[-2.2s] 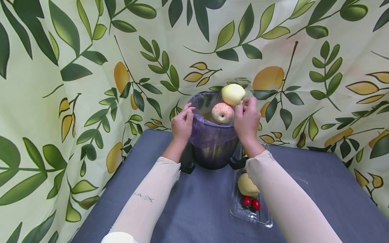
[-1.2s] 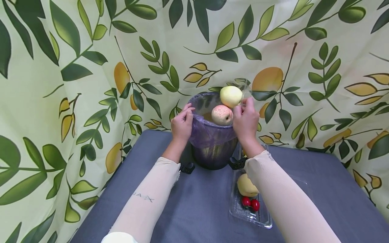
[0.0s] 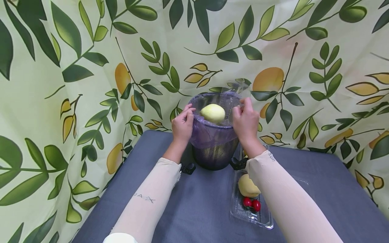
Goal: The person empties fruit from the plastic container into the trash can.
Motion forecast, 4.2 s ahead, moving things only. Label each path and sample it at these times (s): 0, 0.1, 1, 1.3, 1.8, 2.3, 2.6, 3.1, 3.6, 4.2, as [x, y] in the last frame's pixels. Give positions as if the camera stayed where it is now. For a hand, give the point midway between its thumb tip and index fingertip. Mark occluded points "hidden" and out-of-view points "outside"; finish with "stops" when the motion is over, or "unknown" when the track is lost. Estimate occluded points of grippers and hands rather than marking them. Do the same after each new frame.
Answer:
clear plastic container: [227, 103] [227, 103] [227, 103] [221, 102] [223, 99] [230, 90] [236, 87] [256, 91] [272, 100] [288, 121]
pale yellow fruit: [213, 113] [205, 119] hidden hidden hidden hidden hidden hidden hidden hidden
right hand: [242, 105] [243, 104] [241, 104] [238, 102] [240, 98] [248, 91] [255, 89] [276, 94] [295, 105] [310, 129]

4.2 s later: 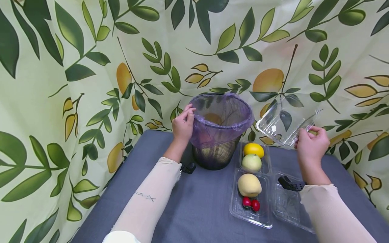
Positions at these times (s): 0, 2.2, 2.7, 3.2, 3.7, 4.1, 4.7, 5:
clear plastic container: [288, 122] [303, 166] stops

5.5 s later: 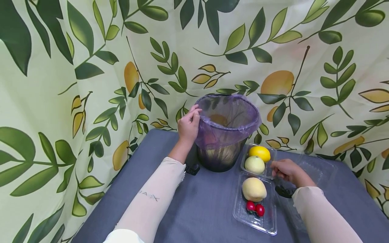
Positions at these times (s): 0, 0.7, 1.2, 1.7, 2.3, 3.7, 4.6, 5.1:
clear plastic container: [258, 161] [259, 161] [262, 157] [268, 152] [276, 147] [283, 136] [288, 126] [290, 120]
yellow lemon: [260, 154] [260, 154] [263, 149] [270, 144] [278, 139] [286, 128] [291, 117] [294, 110]
pale green round pear: [255, 165] [255, 165] [258, 161] [263, 156] [270, 152] [277, 141] [281, 131] [283, 125]
right hand: [275, 172] [276, 171] [280, 166] [286, 160] [296, 155] [304, 143] unknown

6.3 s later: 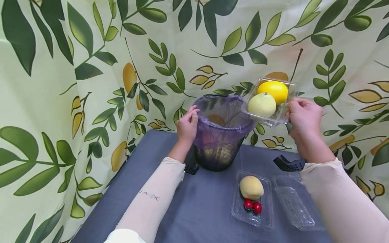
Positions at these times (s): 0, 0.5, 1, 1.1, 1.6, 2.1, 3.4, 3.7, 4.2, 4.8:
clear plastic container: [269, 101] [253, 97] [240, 100] [238, 100] [236, 103] stops
yellow lemon: [272, 92] [256, 89] [244, 91] [242, 92] [239, 94] [238, 95] stops
pale green round pear: [262, 106] [245, 103] [233, 105] [231, 106] [229, 110] [228, 112] [229, 117] stops
right hand: [292, 102] [274, 98] [260, 99] [258, 99] [255, 100] [253, 101] [249, 102] stops

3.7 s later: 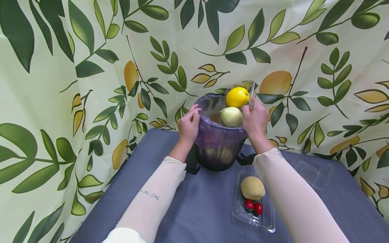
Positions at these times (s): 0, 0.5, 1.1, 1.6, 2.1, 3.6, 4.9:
clear plastic container: [238, 105] [238, 104] [238, 104] [237, 104] [237, 104] [238, 100] [248, 93]
yellow lemon: [238, 97] [238, 96] [238, 96] [237, 97] [232, 116] hidden hidden
right hand: [252, 100] [251, 99] [251, 99] [251, 98] [252, 98] [248, 98] [265, 92]

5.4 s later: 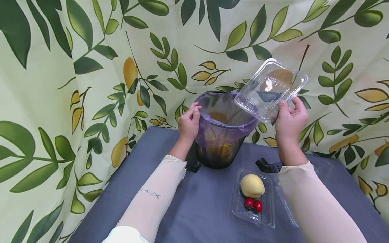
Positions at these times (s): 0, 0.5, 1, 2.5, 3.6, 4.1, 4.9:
clear plastic container: [271, 90] [290, 100] [296, 118] [265, 160] stops
right hand: [288, 96] [307, 108] [313, 127] [288, 158] [285, 161] [281, 169] [278, 191]

